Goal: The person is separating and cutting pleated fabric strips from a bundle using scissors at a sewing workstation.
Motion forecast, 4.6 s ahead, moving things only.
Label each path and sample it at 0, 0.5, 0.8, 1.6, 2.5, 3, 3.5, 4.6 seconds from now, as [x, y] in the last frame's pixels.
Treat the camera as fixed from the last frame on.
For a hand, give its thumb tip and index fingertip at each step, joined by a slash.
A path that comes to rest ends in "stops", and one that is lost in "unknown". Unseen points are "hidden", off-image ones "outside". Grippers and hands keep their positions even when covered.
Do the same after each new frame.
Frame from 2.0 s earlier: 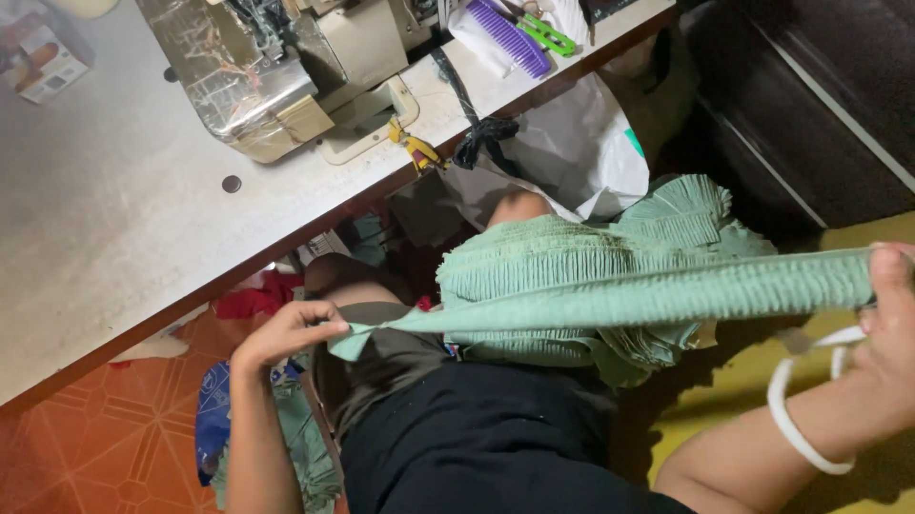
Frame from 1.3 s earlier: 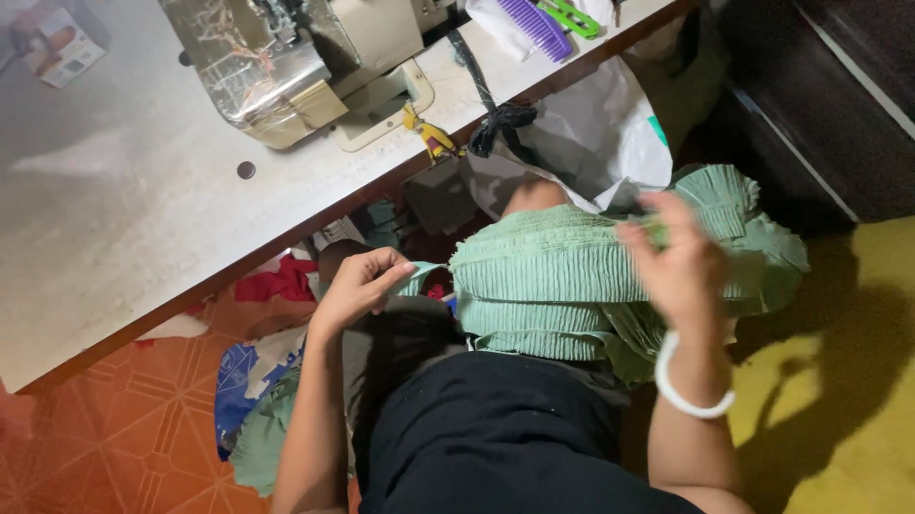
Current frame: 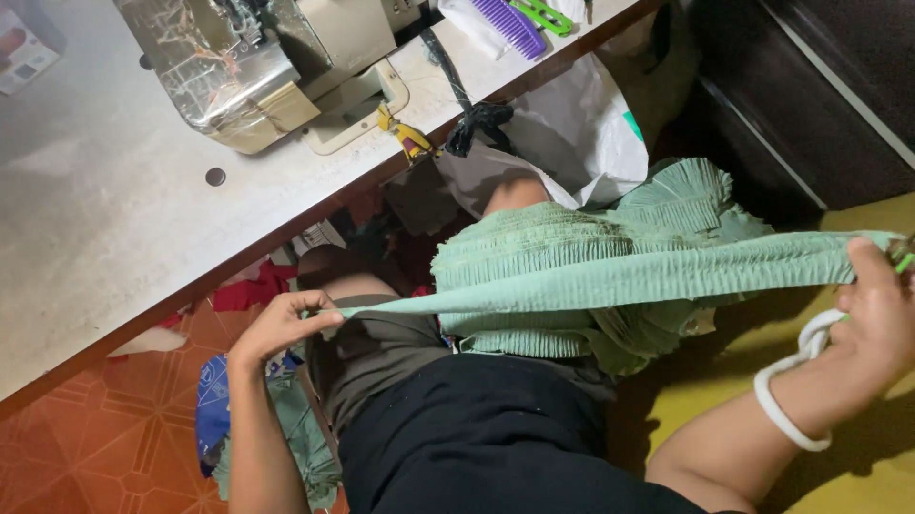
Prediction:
green thread snips: [902, 260] [777, 255] [546, 247] [503, 290] [773, 248] [455, 283] [474, 293] [772, 253]
mint pleated fabric strip: [629, 280] [602, 266] [604, 268] [604, 268] hidden hidden hidden hidden
mint pleated fabric strip: hidden [389, 287] [398, 291] [432, 313] [596, 267] [586, 266] [586, 266] hidden
mint pleated fabric strip: hidden hidden hidden hidden [395, 281] [403, 282] [318, 313] [590, 270]
left hand: [343, 316]/[333, 329] [392, 270]/[380, 289] [402, 271]/[398, 280] [438, 307]/[435, 306] [386, 278]/[378, 298] [397, 275]/[396, 288] [433, 291]/[436, 308] [383, 273]/[374, 295]
right hand: [858, 242]/[870, 269] [752, 241]/[790, 248] [536, 248]/[538, 226] [464, 303]/[463, 295] [751, 236]/[795, 235] [451, 298]/[453, 269] [437, 306]/[440, 286] [751, 238]/[787, 243]

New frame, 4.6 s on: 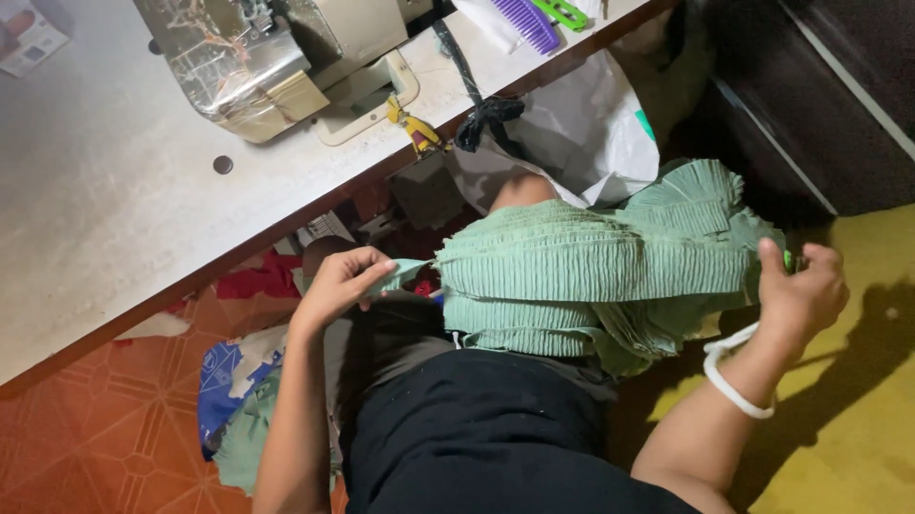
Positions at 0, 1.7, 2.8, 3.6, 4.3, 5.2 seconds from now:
green thread snips: [788, 260] hidden [462, 272] [491, 286] [856, 270] [461, 277]
mint pleated fabric strip: [402, 273] [655, 286] [607, 275] [607, 275] hidden hidden
mint pleated fabric strip: hidden [376, 306] [402, 275] [430, 304] [631, 274] [606, 273]
mint pleated fabric strip: hidden hidden hidden hidden [384, 290] [404, 286]
left hand: [394, 264]/[384, 286] [355, 301]/[353, 314] [388, 267]/[389, 267] [437, 296]/[439, 292] [365, 282]/[362, 296] [402, 274]/[402, 285]
right hand: [768, 244]/[804, 250] [840, 265]/[849, 281] [462, 285]/[468, 267] [459, 308]/[458, 256] [816, 258]/[824, 261] [456, 288]/[463, 272]

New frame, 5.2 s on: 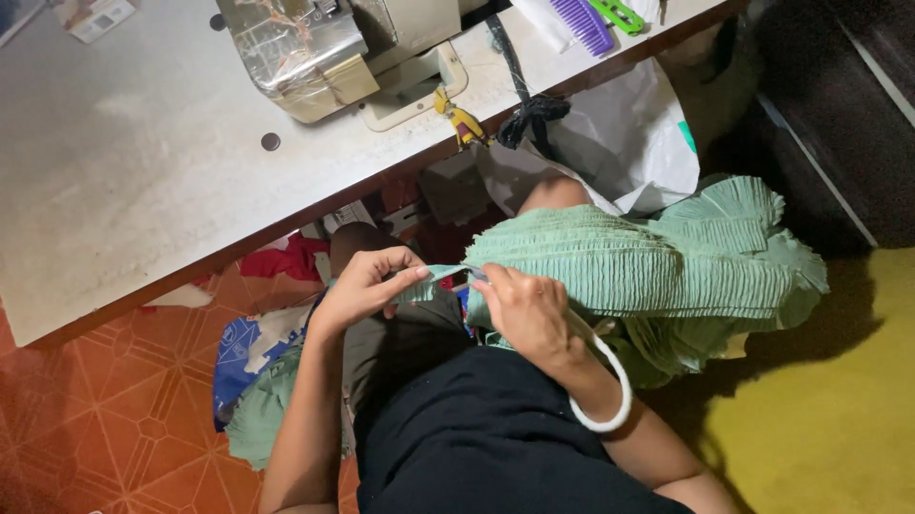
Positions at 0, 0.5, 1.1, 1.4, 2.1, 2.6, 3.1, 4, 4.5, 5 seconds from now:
green thread snips: [482, 277] [619, 273] [896, 308] [808, 262] [511, 269] [659, 257] [901, 288] [475, 274] [518, 290] outside
mint pleated fabric strip: [426, 281] [497, 286] [656, 293] [628, 284] [635, 283] [635, 283] hidden hidden hidden hidden
mint pleated fabric strip: hidden hidden [417, 274] [435, 267] [424, 277] [512, 280] [647, 285] [631, 273] stops
mint pleated fabric strip: hidden hidden hidden hidden hidden hidden [395, 284] [432, 284] [365, 278] [667, 316]
left hand: [425, 270]/[423, 281] [466, 315]/[463, 319] [391, 274]/[381, 287] [414, 269]/[410, 279] [418, 280]/[421, 281] [436, 317]/[430, 304] [400, 277]/[389, 290] [438, 271]/[434, 280] [470, 288]/[471, 305] [370, 308]/[365, 321]
right hand: [476, 288]/[484, 272] [593, 274]/[589, 261] [856, 296]/[864, 303] [763, 246]/[810, 240] [500, 272]/[506, 251] [628, 254]/[622, 249] [851, 289]/[868, 298] [472, 287]/[480, 263] [476, 290]/[481, 279] outside

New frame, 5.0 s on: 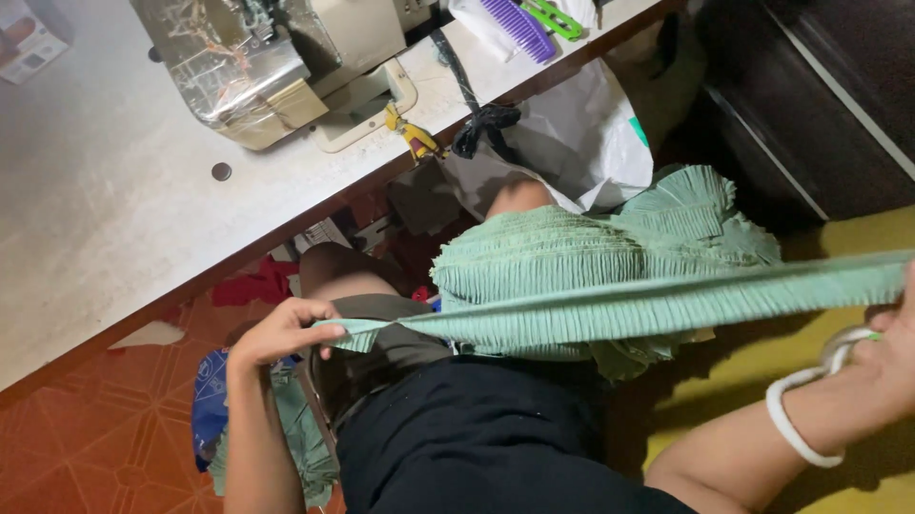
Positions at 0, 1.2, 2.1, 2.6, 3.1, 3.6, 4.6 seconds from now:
green thread snips: [875, 334] [461, 281] [674, 270] [785, 265] [473, 293] [483, 292] [776, 269]
mint pleated fabric strip: [643, 308] [599, 276] [599, 276] hidden hidden hidden hidden
mint pleated fabric strip: [353, 336] [409, 288] [667, 318] [598, 279] [604, 277] [604, 277] hidden
mint pleated fabric strip: hidden hidden [357, 337] [401, 281] [398, 282] [411, 291] [595, 279]
left hand: [346, 330]/[342, 343] [406, 285]/[406, 298] [332, 325]/[330, 334] [381, 274]/[379, 281] [391, 276]/[387, 276] [409, 303]/[407, 299] [375, 276]/[375, 285]
right hand: [909, 279]/[903, 304] [461, 293]/[463, 273] [895, 262]/[874, 299] [762, 240]/[802, 246] [469, 306]/[468, 278] [451, 325]/[454, 252] [752, 272]/[765, 270]

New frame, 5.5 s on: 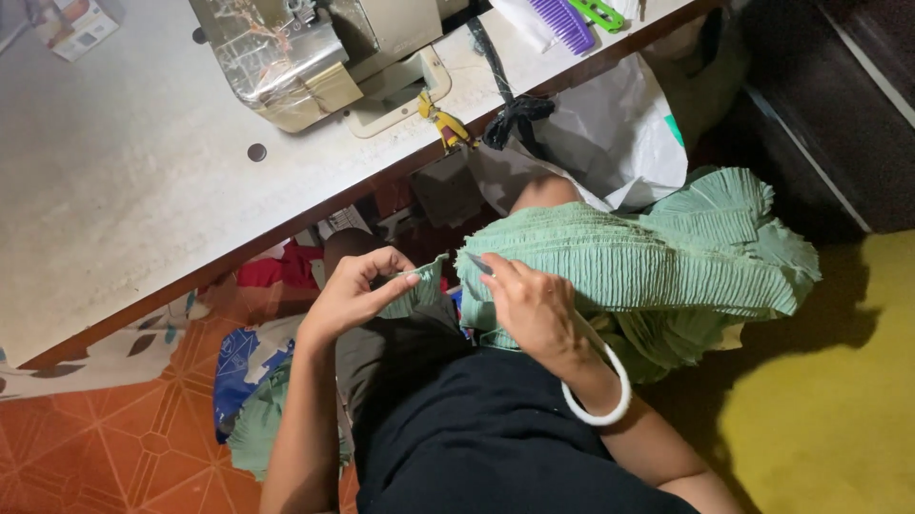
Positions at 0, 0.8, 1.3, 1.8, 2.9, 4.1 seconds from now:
green thread snips: [483, 267] outside [813, 252] [468, 270] hidden [804, 237]
mint pleated fabric strip: [416, 287] [661, 310] [618, 276] [618, 276] hidden hidden
mint pleated fabric strip: hidden [365, 325] [419, 277] [419, 280] [656, 273] [615, 274]
left hand: [418, 279]/[416, 279] [359, 325]/[367, 330] [418, 268]/[412, 287] [414, 272]/[416, 284] [379, 271]/[373, 285] [393, 266]/[380, 288]
right hand: [480, 281]/[481, 258] [894, 269]/[893, 278] [773, 227]/[839, 226] [468, 287]/[475, 266] [800, 269]/[820, 258] [761, 215]/[814, 213]

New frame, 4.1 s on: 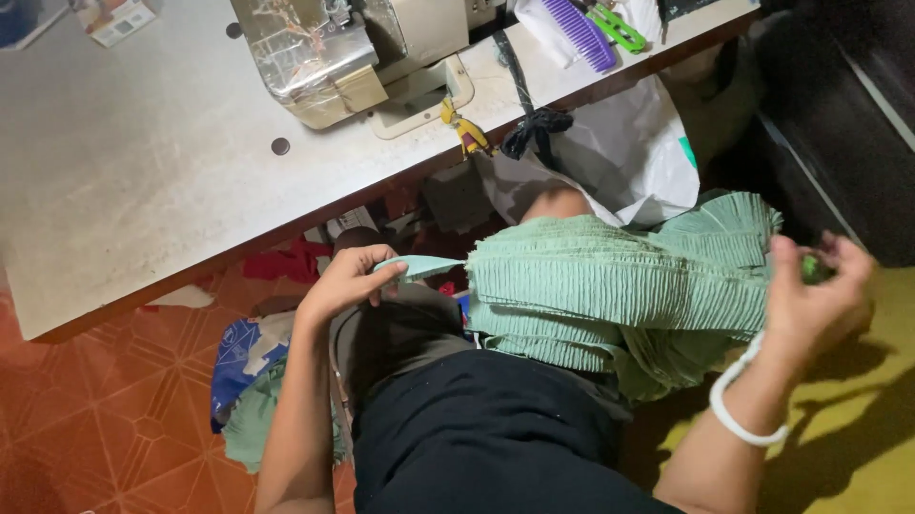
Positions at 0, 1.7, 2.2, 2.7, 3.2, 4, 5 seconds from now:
green thread snips: [812, 266] hidden [832, 310] [529, 294] [526, 270] [508, 295] [840, 302]
mint pleated fabric strip: [419, 266] hidden [629, 297] [642, 293] [642, 293] [642, 293] hidden
mint pleated fabric strip: hidden [372, 318] [421, 265] [422, 266] [425, 273] [453, 296] [645, 295]
left hand: [406, 266]/[391, 286] [345, 309]/[344, 322] [408, 258]/[403, 275] [407, 258]/[408, 266] [407, 262]/[409, 269] [440, 282]/[448, 290] [463, 283]/[476, 268]

